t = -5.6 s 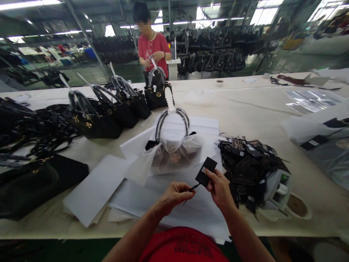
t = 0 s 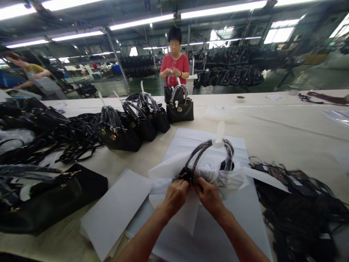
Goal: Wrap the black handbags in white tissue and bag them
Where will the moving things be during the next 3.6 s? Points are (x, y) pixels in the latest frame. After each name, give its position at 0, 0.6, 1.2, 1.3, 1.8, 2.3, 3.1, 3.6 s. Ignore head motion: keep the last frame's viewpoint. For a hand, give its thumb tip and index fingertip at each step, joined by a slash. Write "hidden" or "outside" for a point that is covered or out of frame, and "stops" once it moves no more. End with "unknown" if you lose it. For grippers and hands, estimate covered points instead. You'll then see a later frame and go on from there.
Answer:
black hang tag: (198, 202) (191, 213) (205, 220) (204, 221) (201, 208) (202, 187) (199, 183) (185, 193)
small white tissue wrap: (191, 180) (198, 180) (212, 180) stops
left hand: (186, 186)/(188, 188) (191, 191)/(189, 196) (192, 198)/(190, 205) (192, 201)/(190, 208) (188, 212)/(185, 218) (190, 219)/(191, 209) (187, 192)/(189, 194) (174, 200)/(176, 201)
right hand: (196, 185)/(193, 186) (196, 194)/(191, 185) (200, 211)/(197, 196) (199, 215)/(197, 204) (201, 204)/(197, 198) (196, 189)/(194, 186) (189, 201)/(193, 192) (198, 197)/(205, 188)

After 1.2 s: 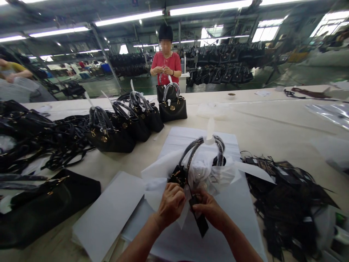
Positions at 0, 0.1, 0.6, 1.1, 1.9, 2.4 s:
black hang tag: (198, 215) (197, 217) (195, 204) (195, 184) (192, 180) (178, 191)
left hand: (185, 195)/(184, 202) (185, 198)/(184, 205) (182, 209)/(178, 216) (184, 216)/(184, 206) (180, 190)/(183, 192) (168, 199)/(170, 200)
right hand: (193, 208)/(191, 193) (192, 211)/(190, 201) (194, 200)/(190, 195) (189, 186)/(187, 183) (182, 198)/(187, 189) (191, 194)/(198, 184)

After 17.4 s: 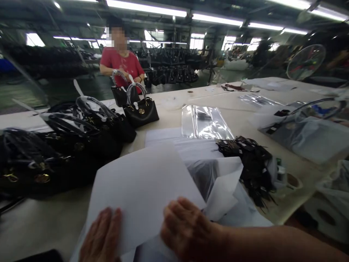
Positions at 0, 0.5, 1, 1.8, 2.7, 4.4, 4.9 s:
stiff white paper sheet: (143, 195) (187, 192) (186, 190) (182, 192) (191, 191) hidden hidden
clear plastic bag: (205, 122) (205, 122) (205, 122) (205, 122) (205, 122) (208, 124) (189, 127)
right hand: (166, 227)/(166, 228) (209, 208)/(200, 203) (256, 189)/(253, 180) (296, 171)/(296, 176) (213, 205)/(206, 202) (195, 132)/(195, 134) (194, 143)/(192, 143)

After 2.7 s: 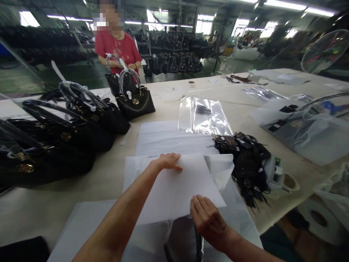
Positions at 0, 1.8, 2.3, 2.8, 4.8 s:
large white tissue sheet: (188, 200) (188, 200) (188, 200) (188, 200) (182, 171)
stiff white paper sheet: (177, 188) hidden hidden (179, 167) (179, 175)
clear plastic bag: (203, 116) (206, 117) (185, 121) (178, 130) (175, 142)
right hand: (196, 207)/(189, 202) (191, 126)/(190, 128) (188, 138)/(186, 138) (181, 137)/(184, 140) (215, 167)/(213, 163)

